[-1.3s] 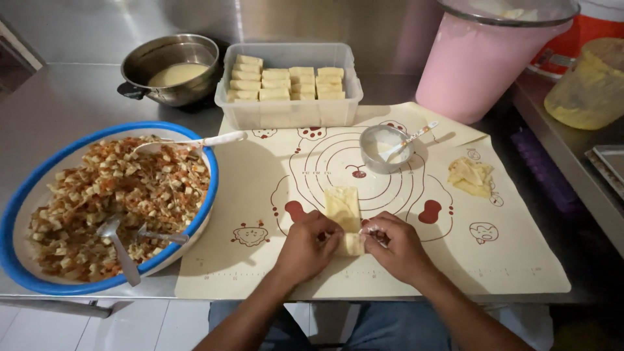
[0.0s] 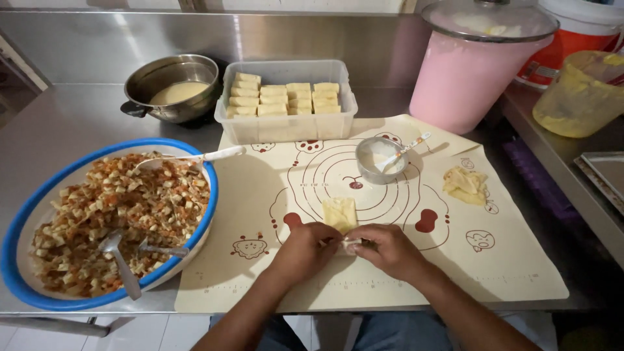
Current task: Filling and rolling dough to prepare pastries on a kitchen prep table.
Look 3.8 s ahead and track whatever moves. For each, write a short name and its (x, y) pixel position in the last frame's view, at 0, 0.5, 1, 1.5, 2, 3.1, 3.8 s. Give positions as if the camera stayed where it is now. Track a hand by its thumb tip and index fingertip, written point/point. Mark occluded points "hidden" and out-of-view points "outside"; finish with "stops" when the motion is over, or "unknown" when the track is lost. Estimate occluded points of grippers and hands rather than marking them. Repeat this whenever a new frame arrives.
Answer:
filled pale yellow pastry wrapper: (343, 226) (345, 221) (345, 219) (345, 216) (342, 220) (342, 220) (344, 214)
left hand: (336, 246)/(342, 240) (340, 239)/(347, 227) (342, 235)/(344, 219) (336, 234)/(343, 217) (318, 222)/(326, 203) (303, 223)/(323, 194) (337, 226)/(340, 210)
right hand: (353, 247)/(344, 237) (354, 245)/(349, 231) (354, 237)/(348, 221) (352, 234)/(347, 218) (376, 209)/(365, 201) (380, 215)/(359, 211) (349, 229)/(344, 205)

